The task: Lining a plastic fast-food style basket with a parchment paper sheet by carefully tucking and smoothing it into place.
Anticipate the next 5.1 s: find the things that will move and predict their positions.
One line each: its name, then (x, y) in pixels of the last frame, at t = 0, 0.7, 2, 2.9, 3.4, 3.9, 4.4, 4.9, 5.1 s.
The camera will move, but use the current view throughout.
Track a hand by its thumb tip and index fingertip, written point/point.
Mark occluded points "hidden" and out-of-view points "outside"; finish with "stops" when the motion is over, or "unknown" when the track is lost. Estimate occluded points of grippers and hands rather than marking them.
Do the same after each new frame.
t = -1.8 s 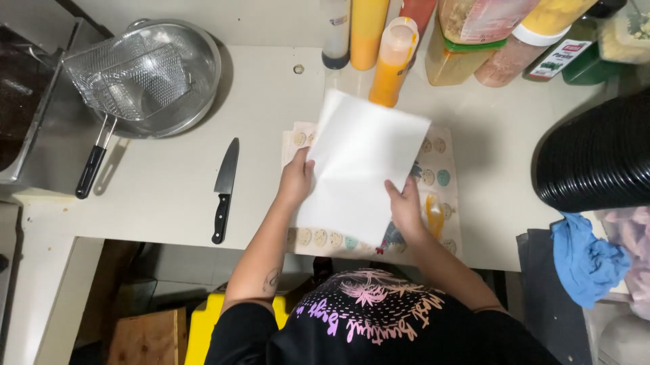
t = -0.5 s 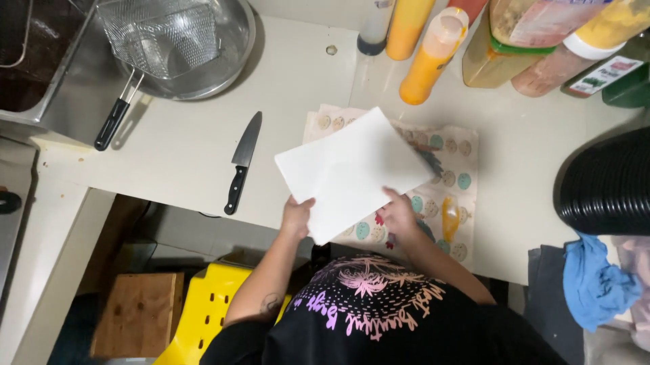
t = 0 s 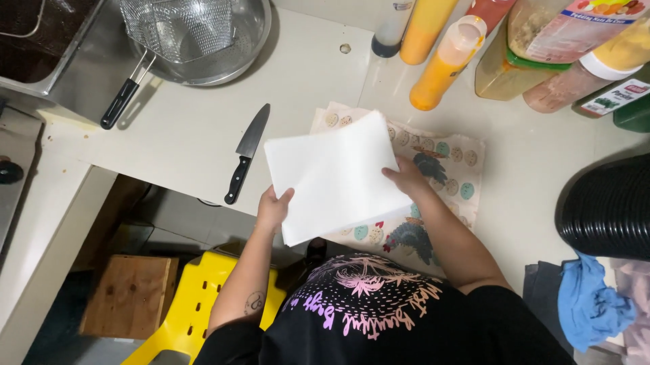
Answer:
stack of white parchment sheets: (335, 177) (356, 153) (343, 180) (342, 181) (342, 182) (350, 177) (355, 166) (363, 169) (365, 170)
left hand: (292, 189)/(289, 183) (300, 186)/(300, 182) (285, 178)/(281, 181) (280, 182)/(279, 182) (282, 182)/(279, 183) (316, 168)/(313, 165) (360, 183)/(362, 180) (374, 189)/(376, 186) (376, 191)/(379, 186)
right hand: (378, 171)/(390, 159) (396, 171)/(412, 160) (403, 166)/(402, 170) (403, 171)/(406, 171) (401, 172)/(405, 173) (379, 167)/(383, 168) (370, 177)/(369, 172) (378, 178)/(379, 182) (379, 178)/(383, 183)

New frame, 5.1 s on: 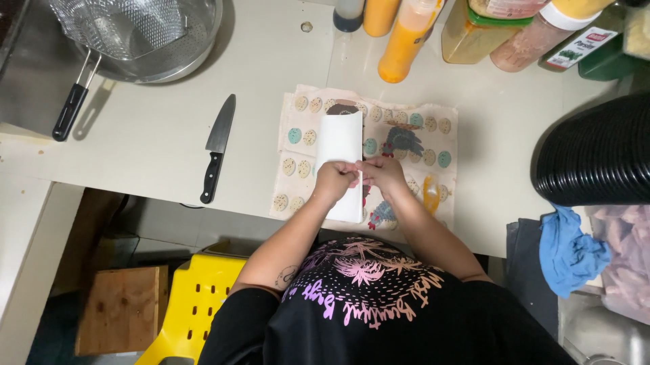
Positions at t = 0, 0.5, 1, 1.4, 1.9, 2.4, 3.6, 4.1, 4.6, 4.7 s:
stack of white parchment sheets: (340, 154) (369, 166) (341, 133) (333, 143) (332, 144) stops
left hand: (354, 175)/(357, 169) (349, 223)/(329, 171) (308, 170)/(308, 153) (304, 180)/(311, 164) (305, 182)/(310, 167) (306, 182)/(311, 167) (306, 189)/(309, 171) (322, 184)/(310, 171) (313, 188)/(308, 178) (313, 196)/(306, 185)
right hand: (355, 161)/(361, 165) (394, 162)/(400, 163) (363, 137)/(367, 139) (357, 142)/(363, 146) (356, 143)/(361, 148) (357, 144)/(360, 151) (318, 141)/(338, 131) (299, 153)/(294, 134) (292, 125)/(290, 110) (292, 124)/(290, 110)

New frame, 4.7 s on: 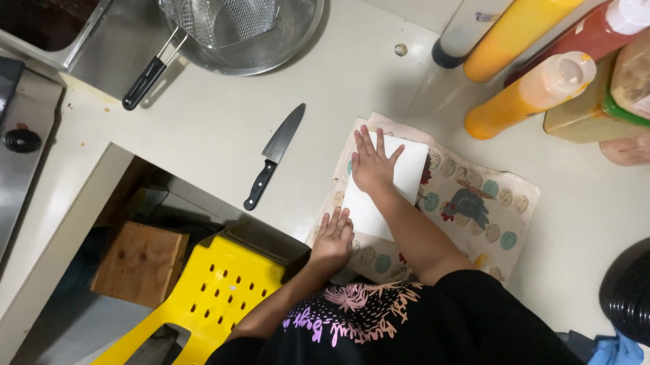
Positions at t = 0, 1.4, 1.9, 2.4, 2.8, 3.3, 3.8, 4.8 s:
black-handled kitchen knife: (274, 156) (316, 281) (324, 278) (341, 252) (344, 243) (341, 238) (260, 253) (326, 278)
left hand: (355, 235)/(351, 222) (311, 313)/(298, 299) (323, 305)/(308, 292) (342, 277)/(328, 266) (346, 267)/(332, 262) (341, 259)/(323, 257) (266, 278)/(247, 286) (327, 304)/(307, 308)
right hand: (356, 154)/(357, 136) (386, 193)/(389, 173) (362, 218)/(363, 191) (365, 208)/(376, 179) (362, 210)/(376, 178) (362, 212)/(375, 180) (360, 223)/(376, 184) (361, 235)/(368, 193)

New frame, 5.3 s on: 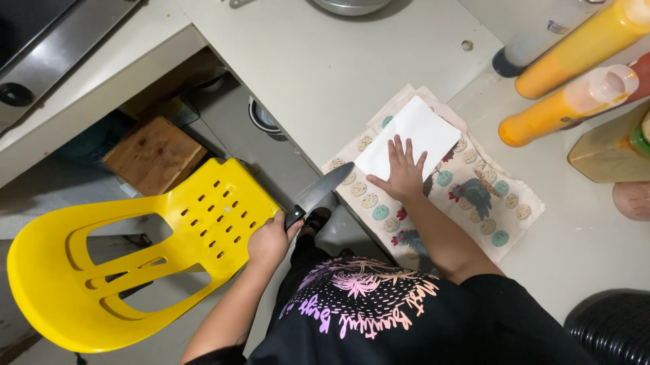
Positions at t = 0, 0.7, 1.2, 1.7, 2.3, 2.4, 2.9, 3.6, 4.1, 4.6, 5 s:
stack of white parchment sheets: (408, 144) (407, 149) (412, 150) (383, 172) (385, 167) (386, 167) (380, 168) stops
black-handled kitchen knife: (309, 201) (410, 91) (406, 77) (321, 132) (300, 202) (297, 214) (293, 226) (318, 206) (329, 196) (313, 194) (330, 190)
left hand: (304, 225)/(284, 226) (390, 124)/(386, 111) (399, 120)/(398, 110) (326, 162)/(319, 159) (293, 227)/(283, 225) (288, 239)/(278, 233) (285, 251)/(273, 243) (310, 228)/(297, 220) (320, 212)/(310, 201) (298, 212)/(289, 200) (326, 205)/(309, 202)
right hand: (367, 175)/(389, 142) (382, 160)/(389, 143) (418, 148)/(461, 141) (383, 198)/(379, 191) (379, 186)/(388, 194) (373, 177)/(381, 185) (368, 176)/(384, 158) (353, 184)/(385, 158) (345, 193)/(381, 158) stops

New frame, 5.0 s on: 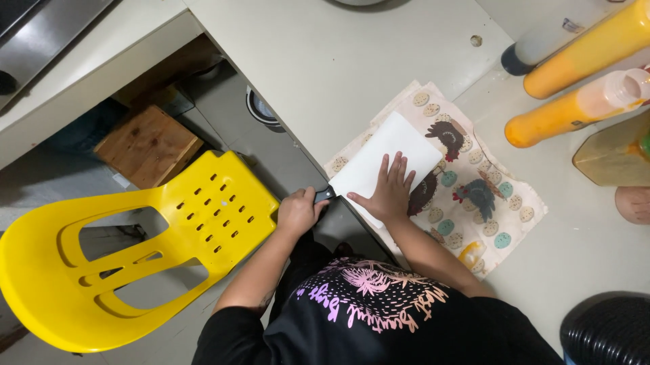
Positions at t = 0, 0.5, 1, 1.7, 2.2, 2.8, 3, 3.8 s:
black-handled kitchen knife: (332, 189) (327, 188) (329, 187) (330, 170) (344, 158) (322, 124) (329, 115) (401, 52)
left hand: (328, 203)/(311, 200) (315, 206)/(300, 200) (324, 200)/(311, 192) (315, 192)/(306, 179) (330, 180)/(322, 166) (310, 152)/(297, 144) (313, 140)/(300, 130) (386, 69)/(376, 60)
right hand: (349, 194)/(386, 154) (348, 194)/(385, 157) (347, 194)/(384, 155) (348, 192)/(383, 156) (349, 194)/(384, 158) (348, 194)/(384, 158) (354, 188)/(385, 158) (398, 162)/(436, 173)

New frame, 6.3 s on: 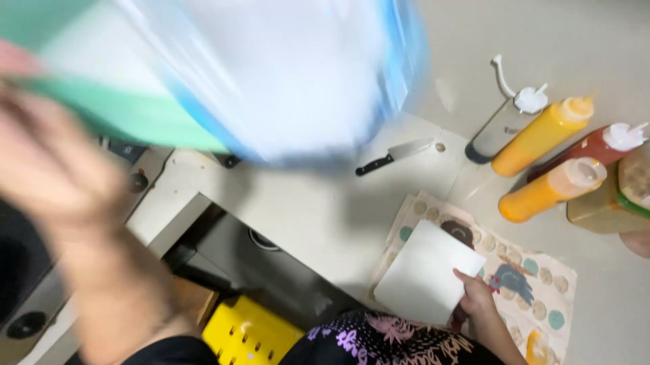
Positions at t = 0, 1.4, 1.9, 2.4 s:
stack of white parchment sheets: (429, 274) (359, 224) (366, 200) (355, 217)
right hand: (454, 270)/(458, 264) (381, 205)/(394, 189) (381, 206)/(409, 185) (371, 216)/(392, 202)

